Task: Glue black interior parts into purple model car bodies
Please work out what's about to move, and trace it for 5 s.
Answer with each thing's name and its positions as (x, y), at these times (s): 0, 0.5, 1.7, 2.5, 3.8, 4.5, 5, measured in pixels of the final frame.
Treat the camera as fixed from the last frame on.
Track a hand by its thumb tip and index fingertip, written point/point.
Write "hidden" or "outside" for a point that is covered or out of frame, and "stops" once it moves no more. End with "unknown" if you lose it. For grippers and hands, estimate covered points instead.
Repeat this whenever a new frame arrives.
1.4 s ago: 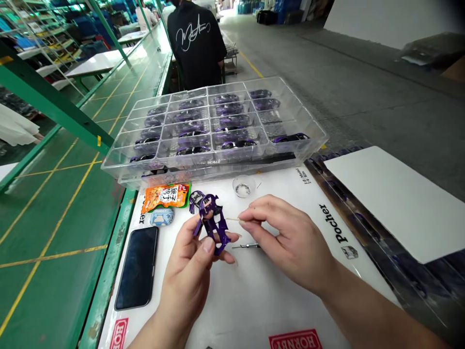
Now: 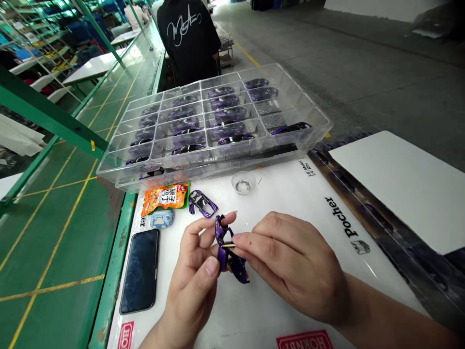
purple model car body: (230, 252) (230, 254) (231, 258) (230, 263) (229, 262) (232, 264) (232, 260)
left hand: (213, 253)/(212, 222) (214, 255)/(215, 215) (224, 268)/(219, 218) (233, 275)/(223, 220) (239, 277)/(225, 224) (233, 272)/(225, 221) (234, 266)/(225, 221)
right hand: (242, 250)/(236, 248) (243, 250)/(234, 244) (250, 252)/(237, 244) (254, 254)/(242, 253) (258, 255)/(241, 252) (248, 254)/(241, 254) (250, 253)/(239, 251)

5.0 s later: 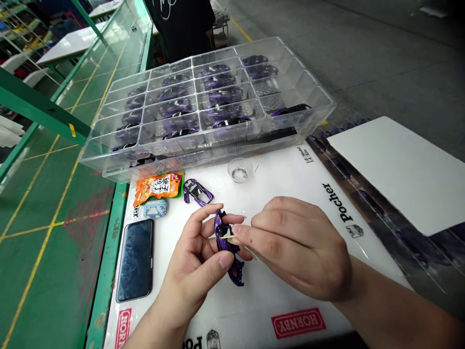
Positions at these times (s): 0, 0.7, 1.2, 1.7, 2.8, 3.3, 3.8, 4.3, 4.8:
purple model car body: (228, 247) (214, 230) (223, 252) stops
wooden toothpick: (230, 237) (236, 215) (234, 224) stops
left hand: (230, 253)/(220, 208) (225, 247)/(211, 204) (230, 293)/(215, 212) (238, 296)/(223, 222) (238, 291)/(223, 223) (242, 294)/(222, 221) (240, 294)/(223, 219) (243, 296)/(223, 218) (236, 287)/(220, 216)
right hand: (247, 239)/(234, 238) (250, 216)/(245, 217) (250, 228)/(243, 230) (253, 230)/(246, 232) (252, 230)/(246, 234) (253, 231)/(246, 233) (251, 233)/(246, 234) (252, 233)/(244, 234) (248, 229)/(244, 232)

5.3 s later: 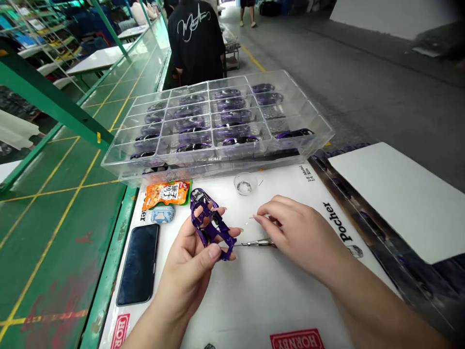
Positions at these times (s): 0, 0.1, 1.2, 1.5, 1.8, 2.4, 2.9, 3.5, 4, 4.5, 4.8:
purple model car body: (214, 231) (216, 231) (235, 238) (236, 237) (237, 238) (237, 239) (238, 239) (233, 243) (233, 250) (239, 262) (240, 263)
wooden toothpick: (254, 217) (260, 224) hidden hidden hidden hidden hidden hidden hidden hidden hidden
left hand: (222, 242)/(213, 210) (222, 244)/(212, 210) (238, 254)/(227, 219) (240, 254)/(230, 224) (240, 255)/(233, 228) (237, 254)/(231, 230) (237, 251)/(226, 225) (222, 231)/(238, 225) (236, 274)/(240, 227) (239, 302)/(250, 235) (240, 307)/(251, 232)
right hand: (259, 214)/(258, 221) (265, 219)/(268, 227) (243, 234)/(242, 212) (246, 236)/(243, 211) (247, 233)/(242, 213) (247, 233)/(245, 217) (247, 225)/(248, 215) (245, 236)/(241, 212) (245, 257)/(239, 228) (255, 285)/(245, 240) (254, 285)/(244, 239)

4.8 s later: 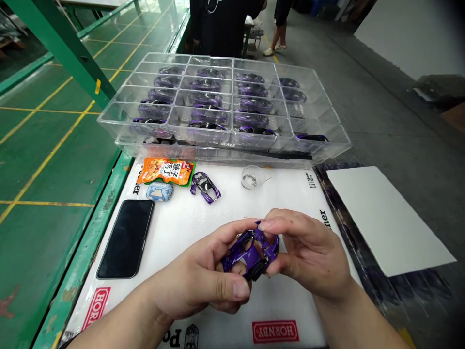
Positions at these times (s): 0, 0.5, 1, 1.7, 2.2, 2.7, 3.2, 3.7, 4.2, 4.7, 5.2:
purple model car body: (251, 253) (251, 252) (250, 247) (242, 227) (246, 229) (248, 229) (243, 228) (244, 232) (247, 236) stops
left hand: (250, 297)/(257, 225) (251, 301)/(255, 225) (253, 287)/(257, 224) (245, 243)/(241, 214) (236, 239)/(238, 212) (242, 244)/(238, 217) (243, 249)/(231, 216) (242, 252)/(235, 224) (244, 258)/(236, 228) stops
right hand: (265, 277)/(264, 231) (264, 272)/(263, 232) (258, 260)/(262, 224) (257, 224)/(261, 213) (257, 218)/(269, 231) (268, 211)/(265, 208) (267, 232)/(264, 202) (270, 243)/(266, 210) (274, 249)/(269, 214) (270, 249)/(268, 216) (272, 256)/(270, 220)

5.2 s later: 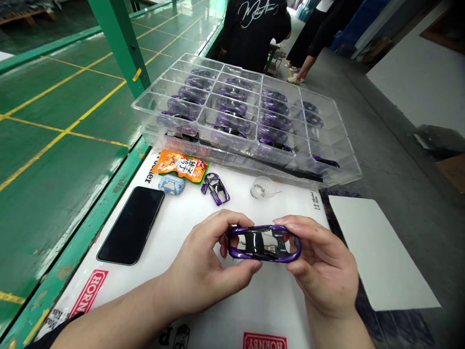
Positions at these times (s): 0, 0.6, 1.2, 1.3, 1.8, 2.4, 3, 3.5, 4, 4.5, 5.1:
purple model car body: (264, 243) (265, 247) (261, 244) (262, 243) (267, 257) (276, 275) (281, 284) (267, 260) (260, 251) (258, 244) (258, 244)
left hand: (255, 262)/(255, 233) (256, 265)/(256, 234) (253, 261)/(255, 234) (252, 260)/(254, 231) (262, 278)/(263, 245) (272, 301)/(272, 250) (278, 318)/(272, 254) (265, 284)/(264, 245) (253, 266)/(259, 237) (252, 267)/(252, 227) (250, 265)/(253, 227)
right hand: (288, 266)/(291, 231) (291, 273)/(296, 234) (292, 271)/(292, 231) (292, 276)/(289, 221) (264, 292)/(275, 238) (265, 313)/(280, 254) (269, 319)/(285, 264) (281, 324)/(279, 237) (295, 288)/(287, 230) (290, 271)/(295, 230) (294, 273)/(296, 230)

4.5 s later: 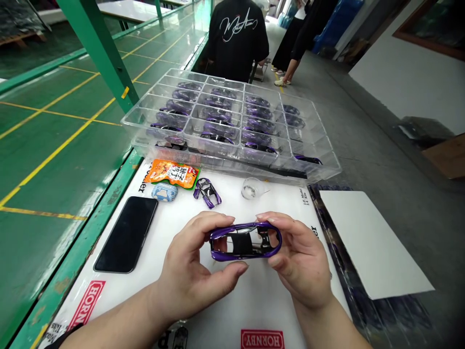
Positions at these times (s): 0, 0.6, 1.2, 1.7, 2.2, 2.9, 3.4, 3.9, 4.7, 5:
purple model car body: (246, 241) (246, 241) (243, 229) (296, 198) (365, 110) (320, 129) (303, 135) stops
purple model car body: (294, 120) (294, 120) (294, 120) (294, 120) (294, 120) (294, 120) (294, 120) (281, 142) (239, 209) (228, 221)
left hand: (240, 262)/(235, 224) (238, 261)/(235, 224) (230, 242)/(232, 219) (224, 216)/(210, 196) (231, 216)/(223, 212) (232, 218)/(226, 215) (234, 219)/(228, 218) (235, 224)/(232, 221) (213, 205)/(231, 205) (221, 223)/(234, 209)
right hand: (270, 262)/(273, 224) (273, 263)/(274, 224) (265, 222)/(260, 221) (301, 203)/(294, 202) (352, 122)/(343, 132) unknown

